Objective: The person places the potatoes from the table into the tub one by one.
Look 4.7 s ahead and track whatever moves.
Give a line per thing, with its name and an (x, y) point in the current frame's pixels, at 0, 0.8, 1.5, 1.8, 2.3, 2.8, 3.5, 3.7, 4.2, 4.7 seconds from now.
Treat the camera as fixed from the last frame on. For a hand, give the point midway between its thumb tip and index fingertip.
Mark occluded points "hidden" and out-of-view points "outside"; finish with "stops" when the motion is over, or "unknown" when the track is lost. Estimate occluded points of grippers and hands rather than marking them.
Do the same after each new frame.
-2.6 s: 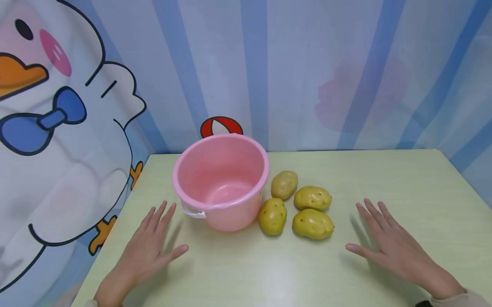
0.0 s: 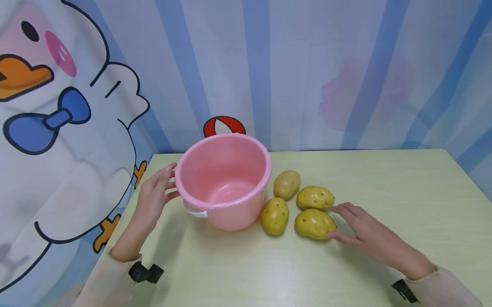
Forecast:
yellow spotted potato: (315, 224) (315, 224) (315, 224) (313, 224) (313, 224) (313, 225) (315, 224) (316, 222) (320, 216) (322, 208)
right hand: (321, 215) (312, 217) (307, 217) (304, 217) (303, 218) (304, 219) (306, 217) (308, 216) (310, 211) (312, 205)

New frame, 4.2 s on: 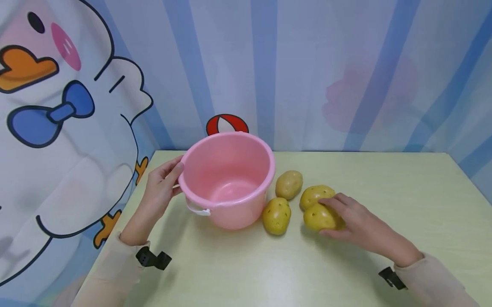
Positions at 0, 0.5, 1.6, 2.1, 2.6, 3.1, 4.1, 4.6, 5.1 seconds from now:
yellow spotted potato: (322, 217) (325, 210) (324, 181) (319, 173) (311, 161) (295, 154) (266, 148) (257, 145) (250, 139)
right hand: (313, 212) (315, 205) (313, 179) (309, 172) (300, 162) (286, 156) (259, 151) (251, 148) (244, 142)

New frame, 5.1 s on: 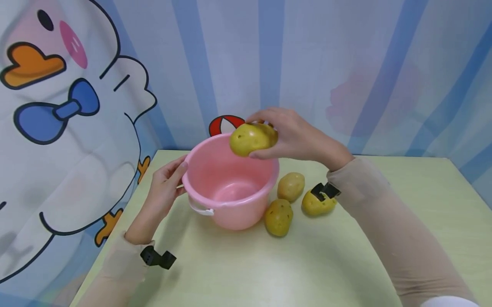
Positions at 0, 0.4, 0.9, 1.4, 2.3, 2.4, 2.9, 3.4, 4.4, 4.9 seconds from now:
yellow spotted potato: (253, 140) (233, 199) stops
right hand: (248, 142) (251, 137) (257, 138) (267, 141) (277, 150) (278, 153) (277, 166) (275, 179) (272, 199) (267, 206)

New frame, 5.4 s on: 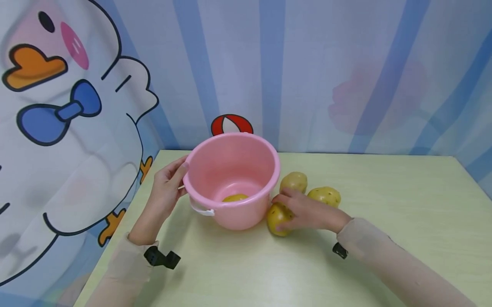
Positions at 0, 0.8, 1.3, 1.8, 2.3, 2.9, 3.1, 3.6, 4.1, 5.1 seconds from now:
yellow spotted potato: (281, 218) (280, 219) (281, 219) (286, 217) (291, 213) (297, 203) (300, 200) (303, 195) (307, 189) (309, 169)
right hand: (272, 212) (272, 214) (273, 213) (277, 212) (282, 209) (288, 200) (290, 197) (294, 193) (297, 187) (299, 169)

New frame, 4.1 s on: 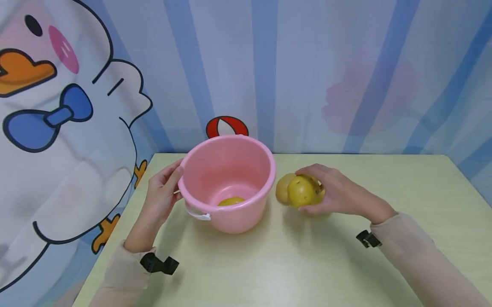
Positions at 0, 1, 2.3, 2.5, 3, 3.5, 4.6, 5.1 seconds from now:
yellow spotted potato: (304, 191) (306, 171) (284, 146) (280, 144) (269, 144) (256, 145) (234, 193) (234, 193)
right hand: (293, 189) (295, 171) (276, 150) (272, 149) (261, 148) (249, 151) (260, 147) (268, 150)

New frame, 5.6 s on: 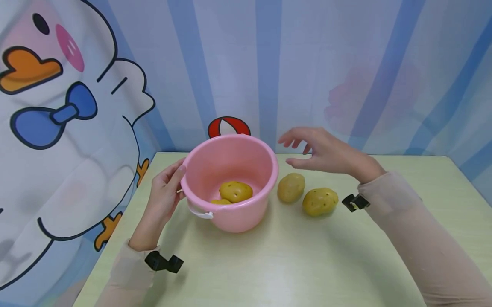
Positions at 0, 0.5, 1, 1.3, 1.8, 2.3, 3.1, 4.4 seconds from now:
right hand: (279, 154) (287, 162) (294, 168) (298, 173) (301, 183) (304, 191) (305, 200) (307, 199)

